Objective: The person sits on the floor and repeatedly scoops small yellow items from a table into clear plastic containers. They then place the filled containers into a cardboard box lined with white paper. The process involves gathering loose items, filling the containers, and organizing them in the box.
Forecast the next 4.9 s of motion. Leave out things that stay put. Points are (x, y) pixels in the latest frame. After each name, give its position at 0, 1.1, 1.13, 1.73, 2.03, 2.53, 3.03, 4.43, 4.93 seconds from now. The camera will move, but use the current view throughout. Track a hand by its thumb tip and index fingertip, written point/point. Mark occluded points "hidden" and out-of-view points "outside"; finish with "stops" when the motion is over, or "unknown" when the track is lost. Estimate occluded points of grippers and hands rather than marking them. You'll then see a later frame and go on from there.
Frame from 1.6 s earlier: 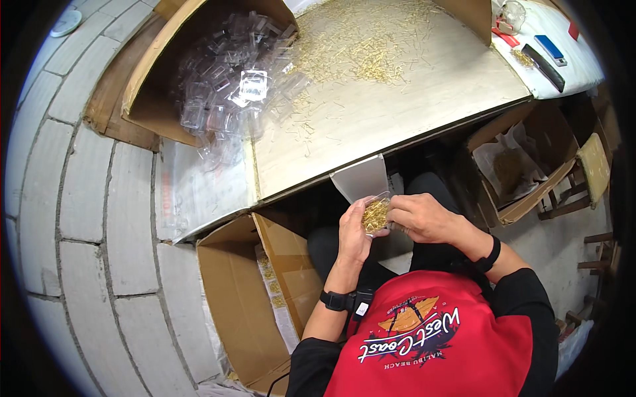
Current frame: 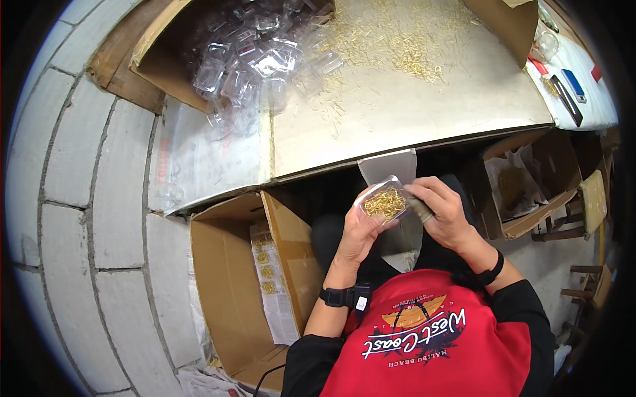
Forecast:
clear plastic container: (384, 202) (394, 230) (398, 229) (398, 229) (389, 241) (391, 213) (389, 211) (388, 211) (359, 202)
left hand: (382, 209)/(383, 188) (382, 213)/(394, 214) (384, 211)/(396, 213) (382, 209)/(397, 212) (380, 223)/(390, 230) (376, 193)/(389, 195) (373, 194)/(385, 192) (376, 201)/(379, 194) (362, 195)/(358, 185)
right hand: (407, 210)/(402, 192) (387, 123)/(381, 109) (386, 117)/(382, 103) (424, 211)/(413, 199) (424, 218)/(417, 208) (402, 213)/(392, 196) (403, 219)/(397, 202) (409, 203)/(413, 199) (392, 220)/(374, 195)

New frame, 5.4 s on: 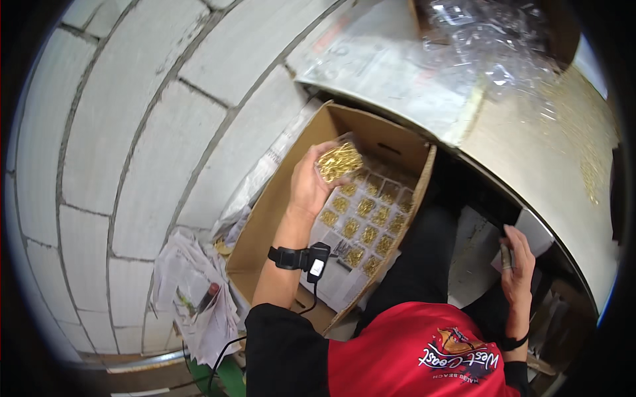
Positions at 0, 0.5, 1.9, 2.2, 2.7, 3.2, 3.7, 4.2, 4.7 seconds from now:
clear plastic container: (339, 161) (338, 252) hidden hidden hidden hidden hidden hidden hidden
clear plastic container: hidden hidden (502, 78) (515, 105) (514, 250) (475, 271) (481, 273) (484, 268) (483, 267)
bunch of small gold pins: (591, 181) (591, 181) (566, 164) (572, 186) (573, 197) (572, 168) (550, 183) (488, 262) (487, 263)
left hand: (321, 150)/(338, 147) (326, 247)/(326, 245) (493, 89)/(484, 67) (497, 92)/(492, 85) (501, 209)/(508, 222) (477, 240)/(478, 250) (486, 241)/(490, 254) (484, 240)/(488, 249) (481, 243)/(487, 250)
right hand: (507, 248)/(508, 228) (486, 258)/(483, 242) (548, 191)/(557, 170) (564, 187)/(574, 169) (519, 239)/(523, 240) (551, 189)/(560, 172) (541, 198)/(546, 182) (517, 235)/(522, 216) (534, 244)/(544, 223)

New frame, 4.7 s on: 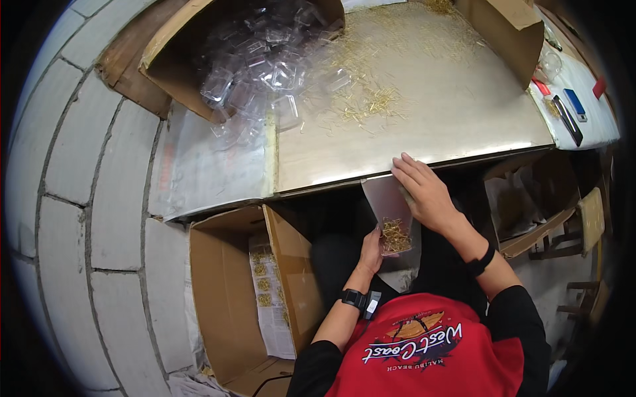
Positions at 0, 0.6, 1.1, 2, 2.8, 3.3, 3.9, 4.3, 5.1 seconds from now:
clear plastic container: (395, 241) (392, 257) (381, 248) (403, 237) (402, 239) (402, 239) (391, 235) (391, 229) (399, 234)
bunch of small gold pins: (395, 236) (390, 259) (388, 248) (407, 238) (403, 239) (403, 239) (389, 236) (392, 230) (400, 233)
left hand: (378, 226)/(392, 224) (381, 240)/(392, 241) (372, 229)/(387, 223) (387, 223)/(401, 218) (382, 215)/(400, 222) (384, 215)/(399, 218) (372, 216)/(384, 210) (375, 218)/(383, 211) (387, 221)/(392, 216)
right hand: (407, 191)/(397, 171) (407, 260)/(394, 249) (392, 249)/(382, 231) (435, 208)/(427, 195) (406, 216)/(405, 208) (405, 220)/(404, 214) (401, 249)/(392, 223) (413, 226)/(413, 198) (418, 216)/(417, 212)

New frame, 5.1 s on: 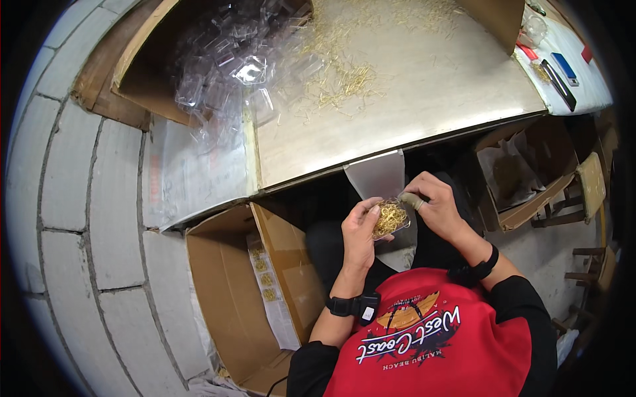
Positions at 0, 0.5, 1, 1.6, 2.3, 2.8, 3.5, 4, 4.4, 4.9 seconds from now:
clear plastic container: (390, 218) (390, 219) (386, 210) (388, 220) (381, 219) (383, 219) (391, 213) (392, 206) (387, 205) (346, 220)
bunch of small gold pins: (390, 218) (389, 220) (386, 210) (386, 220) (381, 219) (383, 219) (388, 212) (392, 206) (387, 205) (346, 220)
left hand: (376, 207)/(381, 200) (376, 208)/(382, 199) (391, 220)/(382, 195) (380, 213)/(384, 197) (365, 209)/(375, 201) (368, 209)/(377, 201) (364, 191)/(387, 187) (362, 193)/(382, 188) (366, 202)/(375, 188) (324, 206)/(342, 198)
right hand: (407, 198)/(406, 193) (398, 204)/(393, 189) (402, 217)/(397, 191) (399, 223)/(389, 205) (399, 241)/(397, 222) (403, 223)/(405, 212) (402, 232)/(388, 199) (407, 227)/(402, 190) (420, 232)/(408, 209) (379, 244)/(360, 218)

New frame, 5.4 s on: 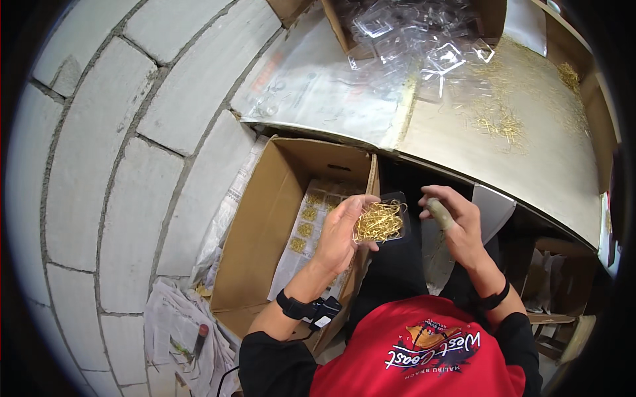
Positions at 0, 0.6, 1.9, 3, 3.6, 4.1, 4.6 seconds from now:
clear plastic container: (381, 221) (366, 230) (295, 268) hidden (302, 261) stops
clear plastic container: (430, 86) (430, 86) (430, 86) (421, 78) (470, 163) (459, 190) (444, 208)
bunch of small gold pins: (380, 221) (366, 230) (295, 268) hidden (302, 261) stops
bunch of small gold pins: (500, 123) (500, 123) (500, 123) (499, 138) (517, 155) stops
left hand: (356, 199)/(376, 200) (332, 207)/(352, 206) (292, 276)/(290, 275) (422, 94)/(408, 79) (456, 175)/(449, 150) (444, 187)/(442, 168) (431, 206)/(441, 196)
right hand: (427, 210)/(424, 194) (378, 209)/(382, 212) (455, 237)/(451, 235) (494, 161)/(495, 137) (473, 160)/(463, 159) (445, 199)/(441, 193) (442, 230)/(434, 220)

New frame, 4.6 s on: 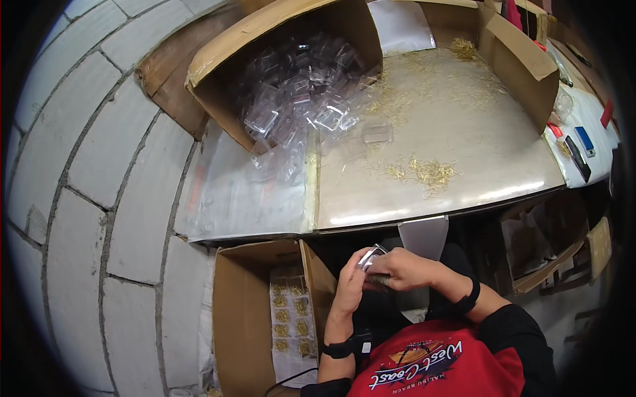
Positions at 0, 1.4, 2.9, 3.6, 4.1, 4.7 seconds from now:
clear plastic container: (374, 262) (422, 283) (411, 286) (424, 265) (424, 274) (424, 276)
bunch of small gold pins: (430, 174) (422, 200) (410, 287) (420, 267) (422, 275) (422, 277)
left hand: (363, 264)/(372, 249) (404, 265)/(416, 265) (401, 276)/(407, 274) (398, 248)/(413, 251) (412, 264)/(414, 258) (400, 254)/(415, 258)
right hand: (382, 279)/(371, 274) (402, 213)/(405, 191) (433, 269)/(429, 261) (440, 238)/(431, 229) (424, 256)/(420, 255) (429, 265)/(414, 259)

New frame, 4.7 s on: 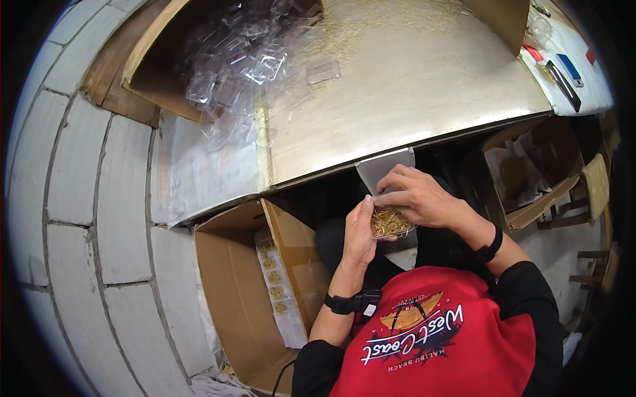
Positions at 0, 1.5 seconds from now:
clear plastic container: (392, 220) (378, 212)
bunch of small gold pins: (391, 221) (378, 214)
left hand: (365, 197)/(384, 199) (359, 204)/(370, 196)
right hand: (400, 206)/(379, 201) (400, 178)/(394, 151)

